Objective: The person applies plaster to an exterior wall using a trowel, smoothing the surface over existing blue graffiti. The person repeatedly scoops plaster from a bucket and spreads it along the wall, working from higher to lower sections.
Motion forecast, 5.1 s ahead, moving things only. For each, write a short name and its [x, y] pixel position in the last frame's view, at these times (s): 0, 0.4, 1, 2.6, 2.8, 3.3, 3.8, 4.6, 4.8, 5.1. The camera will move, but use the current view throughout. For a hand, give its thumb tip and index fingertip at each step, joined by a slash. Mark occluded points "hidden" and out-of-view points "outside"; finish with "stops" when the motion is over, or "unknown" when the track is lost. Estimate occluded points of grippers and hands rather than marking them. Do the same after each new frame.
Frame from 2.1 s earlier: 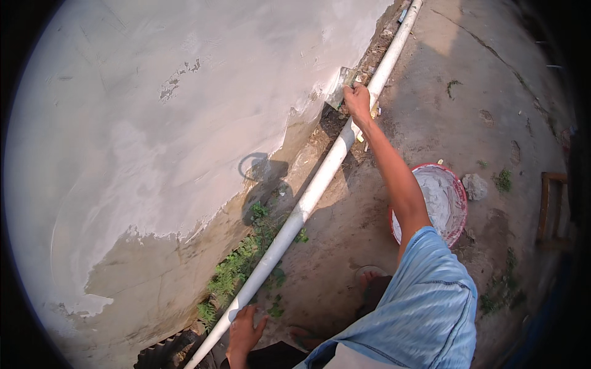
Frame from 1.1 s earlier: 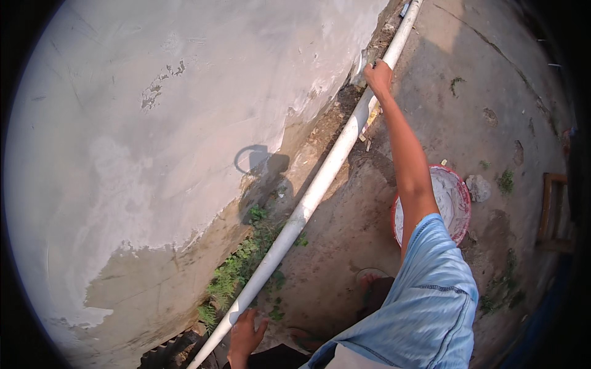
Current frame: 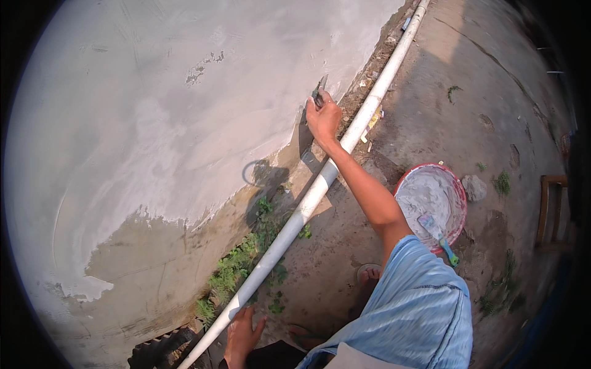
flat metal plastering scraper: [319, 90] [337, 104] [307, 126] [303, 162] [326, 145] [312, 140] [305, 152] [337, 102] [321, 104] [278, 161]
left hand: [267, 319]/[256, 308] [269, 321]/[258, 309] [271, 326]/[260, 313] [274, 329]/[261, 315] [275, 334]/[262, 319] [270, 336]/[258, 320] [270, 334]/[258, 320] [266, 328]/[255, 315] [266, 327]/[256, 314] [271, 328]/[259, 315]
right hand: [309, 100]/[318, 89] [345, 112]/[350, 103] [318, 133]/[320, 118] [310, 166]/[315, 156] [332, 149]/[338, 137] [316, 150]/[321, 129] [313, 156]/[318, 139] [338, 99]/[344, 94] [316, 113]/[323, 100] [291, 168]/[292, 154]

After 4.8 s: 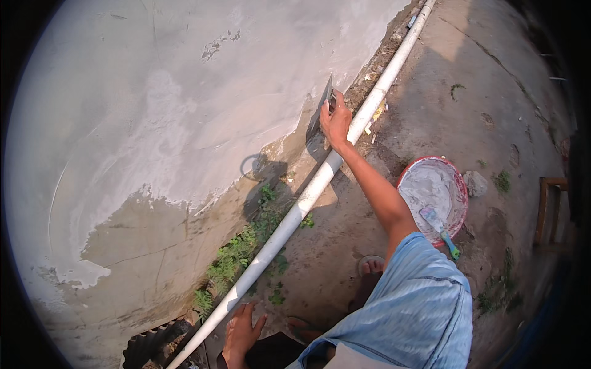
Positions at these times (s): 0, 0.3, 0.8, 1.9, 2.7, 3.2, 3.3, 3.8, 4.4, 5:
flat metal plastering scraper: [328, 94] [284, 148] [309, 110] [306, 174] [224, 246] [260, 311] [259, 307] [267, 314] [267, 315] [269, 321]
leafy green weed clump: [268, 208] [268, 208] [268, 208] [268, 208] [268, 208] [258, 232] [258, 227] [263, 221] [265, 224] [255, 238]
left hand: [266, 318]/[256, 304] [271, 318]/[259, 305] [270, 323]/[258, 308] [271, 320]/[261, 304] [219, 264]/[229, 273] [255, 324]/[253, 329] [256, 321]/[253, 324] [263, 327]/[260, 328] [262, 330]/[260, 330] [266, 332]/[264, 330]
right hand: [323, 103]/[330, 91] [297, 155]/[298, 141] [298, 119]/[309, 109] [315, 177]/[321, 169] [300, 272]/[300, 270] [274, 218]/[267, 217] [271, 213]/[265, 211] [277, 198]/[277, 198] [275, 203]/[276, 200] [287, 258]/[297, 245]

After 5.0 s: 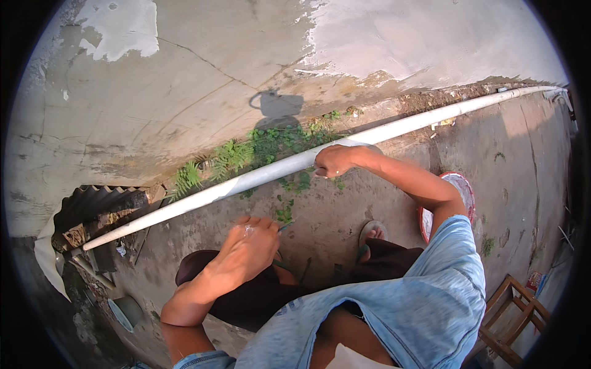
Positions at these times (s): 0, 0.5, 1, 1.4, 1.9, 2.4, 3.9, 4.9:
flat metal plastering scraper: [285, 226] [280, 221] [287, 217] [289, 218] [289, 218] [300, 230] [275, 236] [270, 182]
leafy green weed clump: [297, 140] [294, 139] [296, 139] [290, 145] [288, 130] [297, 187] [280, 220] [280, 220]
left hand: [275, 238]/[271, 235] [270, 236]/[266, 232] [273, 234]/[268, 230] [271, 238]/[269, 232] [272, 236]/[268, 233] [282, 244]/[276, 241] [262, 246]/[248, 246] [259, 184]/[247, 200]
right hand: [316, 177]/[329, 172] [325, 127]/[314, 127] [327, 130]/[314, 127] [324, 135]/[312, 126] [316, 133]/[319, 128] [318, 195]/[321, 188] [342, 110]/[343, 108] [300, 217]/[302, 203]

